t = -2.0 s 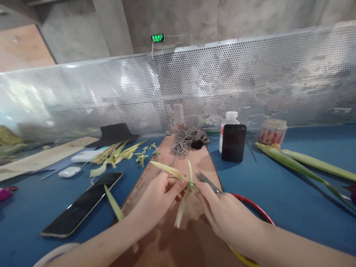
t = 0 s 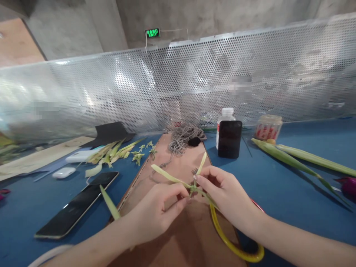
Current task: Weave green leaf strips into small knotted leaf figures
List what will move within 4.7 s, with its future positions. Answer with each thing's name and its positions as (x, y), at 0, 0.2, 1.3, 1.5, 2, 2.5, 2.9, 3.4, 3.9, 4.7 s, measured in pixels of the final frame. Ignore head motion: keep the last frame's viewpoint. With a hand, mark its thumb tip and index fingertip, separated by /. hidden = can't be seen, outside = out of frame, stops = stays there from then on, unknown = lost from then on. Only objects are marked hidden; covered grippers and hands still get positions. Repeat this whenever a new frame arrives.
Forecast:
knotted green leaf strip figure: (194, 190) (190, 183) (189, 183) (189, 183) (188, 183) (188, 183) (188, 182) (188, 183) (185, 182) (188, 186)
left hand: (188, 199)/(186, 211) (186, 189)/(188, 198) (186, 185)/(187, 182) (187, 185)/(188, 183) (186, 186)/(189, 183) (186, 185)/(188, 180) (186, 184)/(188, 177) (185, 186)/(189, 179) (185, 184)/(189, 179) (187, 184)/(188, 185)
right hand: (198, 176)/(196, 184) (200, 171)/(197, 180) (195, 189)/(188, 197) (196, 189)/(191, 202) (196, 189)/(190, 198) (197, 188)/(188, 194) (197, 192)/(189, 191) (197, 195)/(189, 193) (202, 185)/(192, 172) (199, 195)/(188, 194)

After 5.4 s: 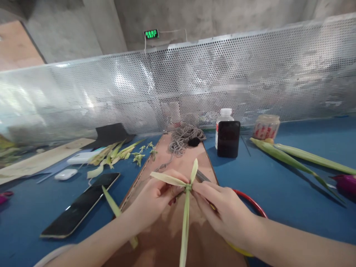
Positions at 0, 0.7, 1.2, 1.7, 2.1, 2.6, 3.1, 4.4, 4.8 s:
knotted green leaf strip figure: (189, 188) (189, 180) (189, 180) (192, 181) (191, 191) (190, 182) (192, 184) (189, 193) (186, 195)
left hand: (185, 184)/(189, 186) (188, 187)/(191, 187) (187, 185)/(192, 184) (182, 185)/(190, 187) (179, 169)/(186, 194) (190, 185)/(191, 175) (193, 195)/(193, 193) (188, 186)/(185, 191) (184, 187)/(181, 193)
right hand: (200, 195)/(189, 199) (198, 190)/(199, 193) (198, 187)/(191, 186) (195, 181)/(195, 182) (194, 187)/(195, 190) (194, 179)/(188, 176) (197, 180)/(195, 178) (186, 197)/(187, 196) (186, 194)/(191, 197)

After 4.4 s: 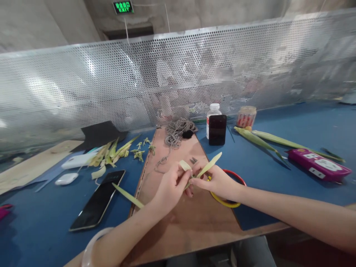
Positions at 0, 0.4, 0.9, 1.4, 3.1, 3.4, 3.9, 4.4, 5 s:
left hand: (191, 171)/(189, 175) (189, 172)/(186, 177) (184, 168)/(182, 175) unknown
right hand: (192, 179)/(192, 178) (192, 177)/(195, 178) (191, 177)/(191, 174) (196, 177)/(197, 183) (201, 182)/(200, 186) (201, 180)/(201, 184) (201, 178)/(200, 182) (202, 179)/(196, 175) (200, 186)/(200, 183)

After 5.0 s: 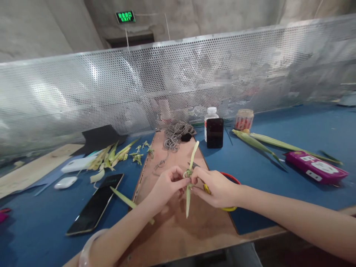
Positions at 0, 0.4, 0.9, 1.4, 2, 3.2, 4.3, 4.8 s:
left hand: (192, 179)/(186, 181) (192, 178)/(189, 179) (193, 179)/(189, 180) (193, 179)/(187, 180) (192, 178)/(187, 177) (187, 172)/(182, 175) (190, 178)/(186, 179) (191, 181)/(189, 181)
right hand: (196, 188)/(196, 186) (197, 183)/(195, 186) (197, 190)/(194, 184) (190, 183)/(194, 175) (194, 170)/(196, 174) (200, 163)/(196, 157) (194, 174)/(193, 176) (193, 174)/(194, 175)

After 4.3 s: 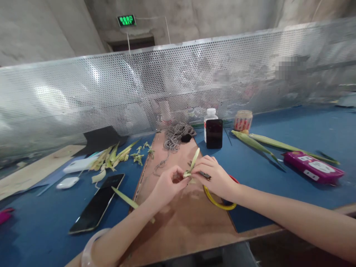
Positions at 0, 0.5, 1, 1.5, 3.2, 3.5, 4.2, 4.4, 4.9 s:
knotted green leaf strip figure: (189, 174) (190, 177) (190, 176) (191, 176) hidden (187, 179) (183, 167) (183, 164) (183, 163)
scissors with red and yellow handles: (207, 181) (206, 180) (207, 181) (206, 181) hidden (202, 172) (198, 180) (202, 176) (201, 180)
left hand: (190, 178)/(186, 179) (190, 181)/(188, 181) (191, 181)/(190, 169) (191, 181)/(192, 170) unknown
right hand: (193, 174)/(192, 176) (193, 173)/(193, 175) (192, 170)/(192, 166) (193, 171)/(192, 163) unknown

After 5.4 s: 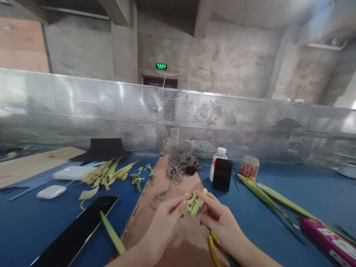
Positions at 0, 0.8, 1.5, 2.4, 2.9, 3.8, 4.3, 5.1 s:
knotted green leaf strip figure: (194, 204) (193, 199) (195, 196) (194, 207) (194, 212) (190, 214) (188, 217) (190, 219)
left hand: (189, 201)/(192, 195) (185, 200)/(188, 190) (179, 200)/(185, 188) (192, 213)/(196, 195) (192, 219)/(196, 199) (193, 226)/(197, 211) (195, 226)/(198, 221) (196, 231)/(199, 219)
right hand: (199, 214)/(193, 191) (200, 211)/(196, 187) (206, 208)/(201, 180) (201, 227)/(195, 186) (205, 232)/(193, 190) (200, 239)/(191, 193) (200, 245)/(190, 194) (206, 238)/(189, 198)

